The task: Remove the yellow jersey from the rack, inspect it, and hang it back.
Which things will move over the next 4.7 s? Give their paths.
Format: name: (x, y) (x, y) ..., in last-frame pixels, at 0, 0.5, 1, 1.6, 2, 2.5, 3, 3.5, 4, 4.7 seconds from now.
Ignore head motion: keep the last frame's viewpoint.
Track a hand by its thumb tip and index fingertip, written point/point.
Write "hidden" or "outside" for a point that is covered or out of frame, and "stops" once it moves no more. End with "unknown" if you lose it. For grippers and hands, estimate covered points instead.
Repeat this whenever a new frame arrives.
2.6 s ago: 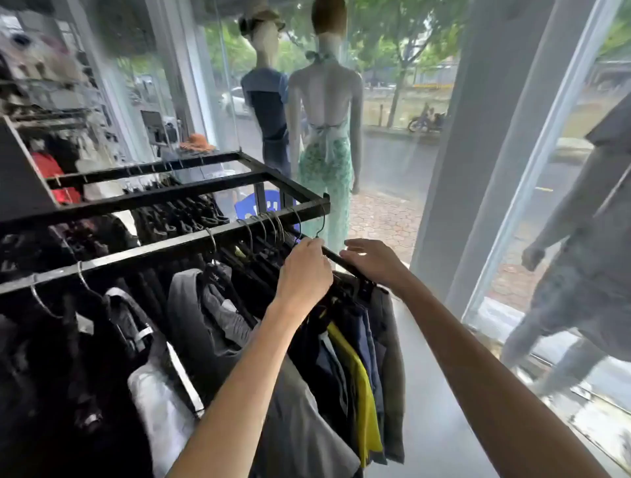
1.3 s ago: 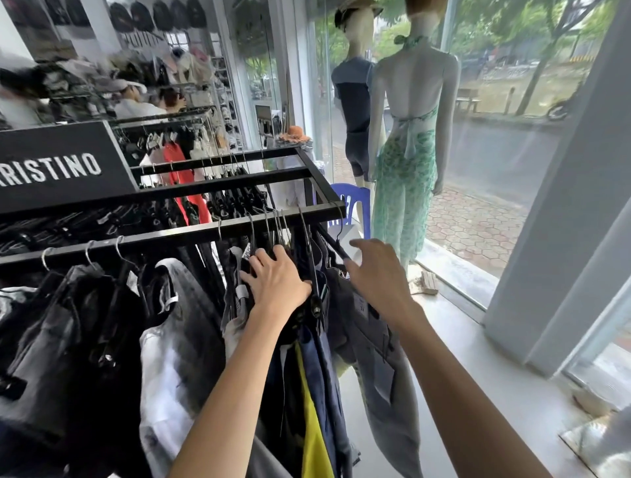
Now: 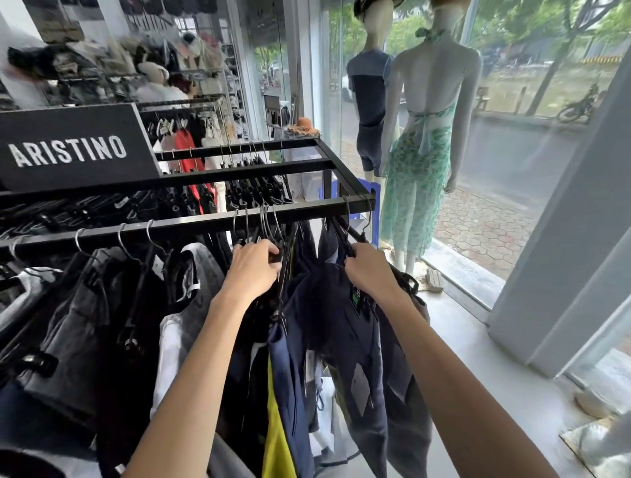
yellow jersey on hanger: (276, 424) (276, 424) (276, 424) (299, 375) (339, 372) (414, 361) (448, 320) (435, 290) outside hidden
navy shorts on clip hanger: (350, 355) (390, 393) (390, 393) (390, 393) (390, 393) hidden hidden hidden hidden hidden
navy shorts on clip hanger: (290, 384) (338, 380) (362, 383) (358, 404) (358, 404) hidden hidden hidden hidden hidden
left hand: (275, 261)/(273, 246) (304, 272)/(276, 250) (284, 276)/(277, 248) (272, 270)/(274, 243) (286, 247)/(287, 228) (364, 216)/(352, 215) (408, 140)/(396, 158) (301, 24)/(286, 72) unknown
right hand: (356, 265)/(350, 271) (308, 273)/(315, 254) (330, 260)/(315, 249) (281, 289)/(295, 298) (319, 264)/(324, 270) (426, 216)/(416, 221) (492, 151)/(475, 158) (424, 21)/(463, 79) outside unknown

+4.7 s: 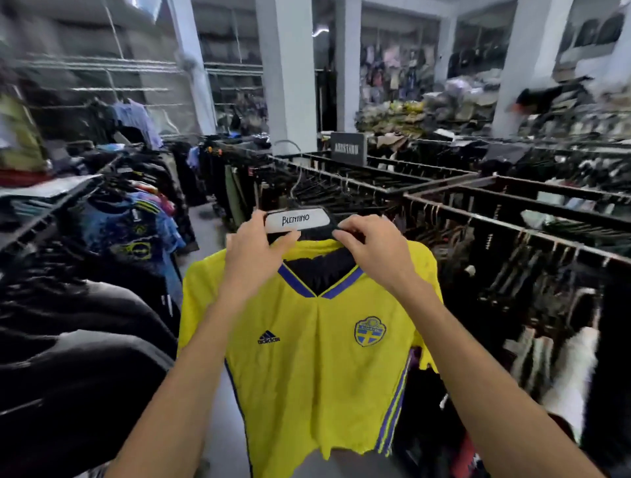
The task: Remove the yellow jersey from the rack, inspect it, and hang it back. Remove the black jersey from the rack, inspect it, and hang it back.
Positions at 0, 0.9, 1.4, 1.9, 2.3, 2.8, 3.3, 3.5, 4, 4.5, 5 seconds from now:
yellow jersey on hanger: (315, 350) (262, 254) (203, 222) (203, 201) (215, 185) (193, 176) (158, 167) (154, 168) (155, 176) (160, 164) (160, 164)
left hand: (294, 229)/(276, 233) (245, 207)/(221, 205) (199, 188)/(183, 187) (188, 178)/(178, 182) (194, 168)/(193, 173) (179, 162)/(179, 165) (138, 162)/(129, 166) (129, 164)/(117, 170) (124, 175)/(113, 178) (154, 164)/(146, 160) (199, 154)/(197, 149)
right hand: (336, 230)/(336, 232) (246, 216)/(246, 216) (201, 199)/(202, 201) (195, 186)/(195, 188) (205, 172)/(207, 173) (189, 166)/(191, 168) (148, 169)/(148, 169) (139, 171)/(138, 173) (136, 181)/(135, 182) (154, 168)/(151, 165) (204, 156)/(208, 151)

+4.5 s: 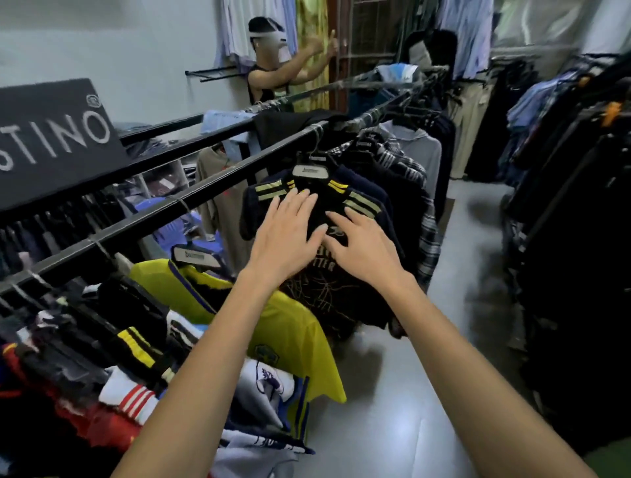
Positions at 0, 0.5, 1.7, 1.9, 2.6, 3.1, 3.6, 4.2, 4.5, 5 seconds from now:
left hand: (323, 223)/(312, 194) (627, 281)/(625, 216) unknown
right hand: (323, 233)/(330, 210) outside unknown

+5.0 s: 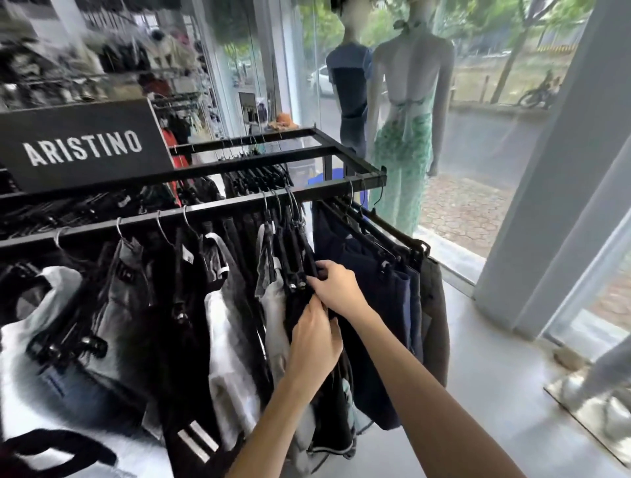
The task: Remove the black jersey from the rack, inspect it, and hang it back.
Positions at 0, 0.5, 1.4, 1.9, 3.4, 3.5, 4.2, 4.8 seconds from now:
black and teal jersey on hanger: (333, 384) (340, 374) (358, 360) (385, 350) (424, 303) (423, 305) (382, 287) (104, 409)
left hand: (333, 318)/(324, 300) (349, 317)/(333, 298) (359, 299)/(346, 271) (369, 265)/(371, 250) (423, 150)/(404, 161) (427, 149)/(407, 162) (351, 106)/(298, 139) outside
right hand: (307, 277)/(312, 266) (320, 278)/(316, 267) (347, 260)/(341, 270) (381, 255)/(370, 256) (520, 165)/(517, 177) (524, 164)/(521, 175) (430, 105)/(463, 145) outside/(66, 200)

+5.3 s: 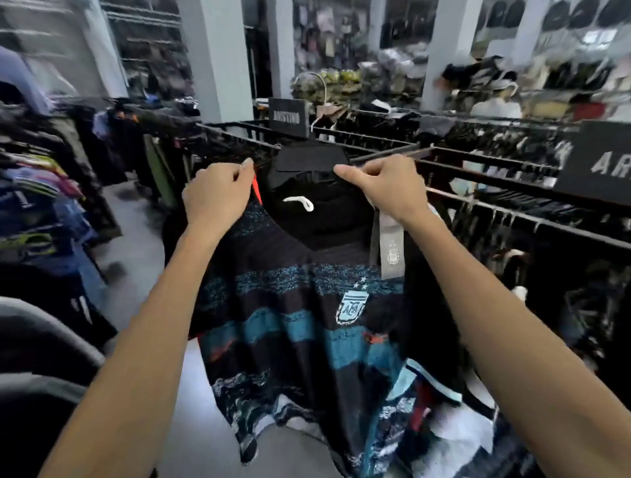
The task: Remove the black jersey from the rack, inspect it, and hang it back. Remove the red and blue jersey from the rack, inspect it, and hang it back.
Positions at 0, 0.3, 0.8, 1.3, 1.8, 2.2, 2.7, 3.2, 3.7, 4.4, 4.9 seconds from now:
black and teal jersey on hanger: (306, 315) (231, 298) (219, 253) (177, 232) (153, 198) (134, 176) (107, 170) (79, 157) (43, 152) (57, 158) (48, 141)
left hand: (250, 155)/(234, 196) (183, 171)/(172, 197) (191, 150)/(183, 160) (151, 150)/(157, 155) (131, 135)/(135, 135) (116, 131)/(110, 128) (91, 133)/(76, 132) (47, 126)/(25, 131) outside (8, 148)/outside (11, 140)/outside
right hand: (338, 165)/(379, 194) (249, 177)/(277, 194) (196, 169)/(200, 173) (161, 167)/(166, 173) (137, 148)/(137, 152) (119, 138)/(120, 140) (94, 134)/(87, 133) (49, 134)/(40, 133) (6, 141)/outside (9, 145)/(0, 142) (11, 135)/outside

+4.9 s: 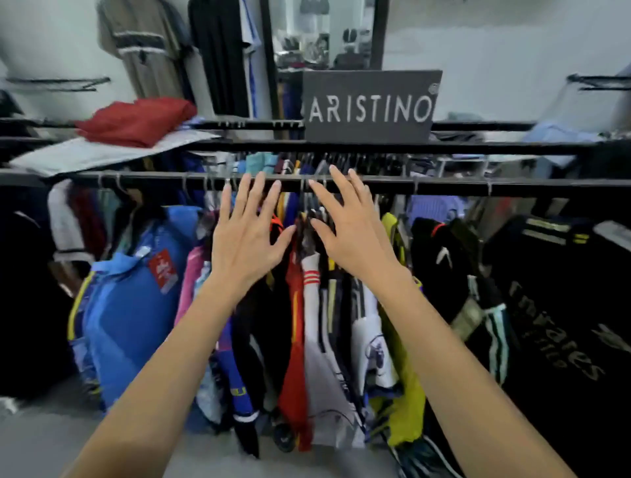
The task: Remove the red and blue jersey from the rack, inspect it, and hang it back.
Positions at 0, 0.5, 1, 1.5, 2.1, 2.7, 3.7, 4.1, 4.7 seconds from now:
left hand: (290, 227)/(274, 186) outside outside outside outside unknown
right hand: (315, 219)/(316, 181) outside outside outside outside unknown

